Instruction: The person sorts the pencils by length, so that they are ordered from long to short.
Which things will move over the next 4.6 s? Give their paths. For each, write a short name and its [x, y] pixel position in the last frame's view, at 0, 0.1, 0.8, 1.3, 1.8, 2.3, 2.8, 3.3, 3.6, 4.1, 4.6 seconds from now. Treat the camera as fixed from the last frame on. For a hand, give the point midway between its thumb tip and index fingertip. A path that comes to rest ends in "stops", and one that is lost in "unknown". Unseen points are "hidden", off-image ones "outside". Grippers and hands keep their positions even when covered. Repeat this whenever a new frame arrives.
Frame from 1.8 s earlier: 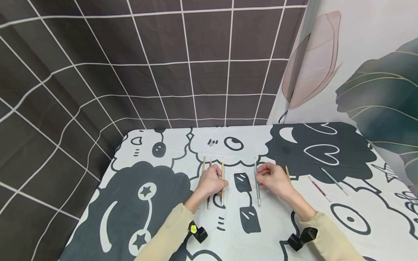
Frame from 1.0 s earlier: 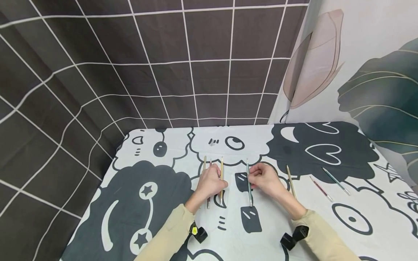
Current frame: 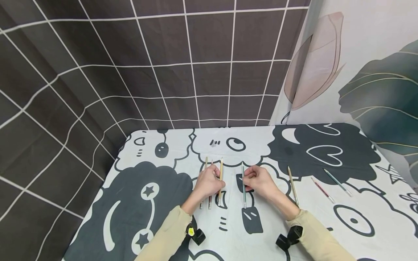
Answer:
teal pencil: [244, 185] [243, 185] [241, 186] [239, 185] [239, 186] [237, 187] [235, 187] [233, 187] [233, 188] stops
right hand: [248, 179] [248, 179] [244, 180] [243, 180] [243, 180] [240, 180] [239, 180] [237, 180] [236, 180] stops

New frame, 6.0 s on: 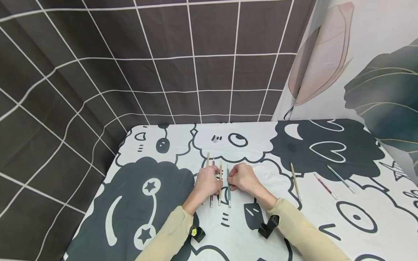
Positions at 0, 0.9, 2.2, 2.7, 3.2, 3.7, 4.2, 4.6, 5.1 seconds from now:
left hand: [223, 177] [224, 177] [258, 170] [271, 174] [286, 176] [292, 178] [297, 178] [299, 179] [302, 180]
right hand: [233, 180] [234, 180] [286, 172] [309, 171] [321, 171] [332, 170] [342, 168] stops

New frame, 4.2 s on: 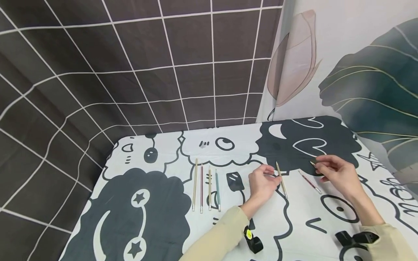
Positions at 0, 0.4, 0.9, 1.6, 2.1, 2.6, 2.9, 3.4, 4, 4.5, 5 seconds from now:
yellow pencil: [281, 180] [281, 180] [282, 179] [282, 179] [282, 178] [279, 177] [277, 175] [277, 174] [276, 173] [275, 173] [273, 172]
teal pencil: [313, 165] [313, 165] [313, 165] [313, 165] [313, 165] [313, 165] [313, 165] [320, 169] stops
right hand: [322, 163] [325, 163] [326, 163] [326, 163] [325, 163] [326, 162] [329, 163] [328, 167] [326, 169] stops

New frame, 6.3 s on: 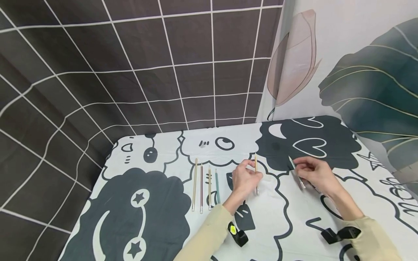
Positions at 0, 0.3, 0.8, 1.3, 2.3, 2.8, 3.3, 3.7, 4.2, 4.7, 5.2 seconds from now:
yellow pencil: [256, 174] [252, 174] [238, 178] [231, 180] [225, 185] stops
teal pencil: [297, 173] [293, 173] [286, 174] [285, 175] [273, 178] [273, 179] [272, 180] [265, 181] [260, 181] [259, 183] [251, 187]
left hand: [261, 172] [256, 173] [242, 176] [233, 179] [228, 184] stops
right hand: [300, 167] [296, 168] [289, 169] [287, 170] [274, 171] [273, 171] [273, 171] [266, 174] [262, 175] [261, 177] [253, 181]

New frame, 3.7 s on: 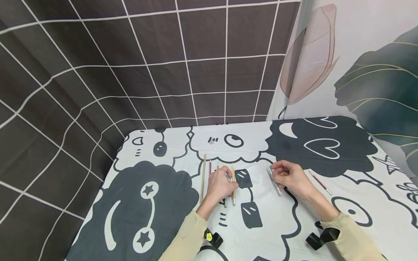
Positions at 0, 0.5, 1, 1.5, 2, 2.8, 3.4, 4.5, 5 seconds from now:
teal pencil: [274, 181] [270, 179] [268, 181] [260, 185] [249, 185] [243, 186] [240, 187] stops
right hand: [276, 173] [272, 174] [270, 176] [262, 180] [252, 182] [247, 182] stops

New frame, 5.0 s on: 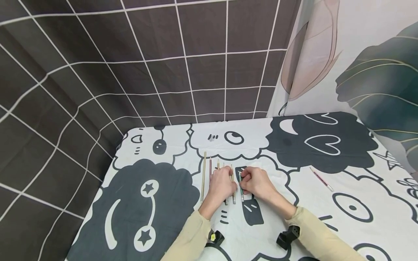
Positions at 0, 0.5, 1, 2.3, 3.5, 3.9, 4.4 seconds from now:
short red pencil: [321, 179] [321, 179] [321, 179] [321, 179] [321, 175] [320, 178] [304, 178]
left hand: [235, 179] [227, 172] [219, 169] stops
right hand: [246, 181] [246, 179] [269, 172] [328, 172] [325, 175] [323, 175] [307, 173]

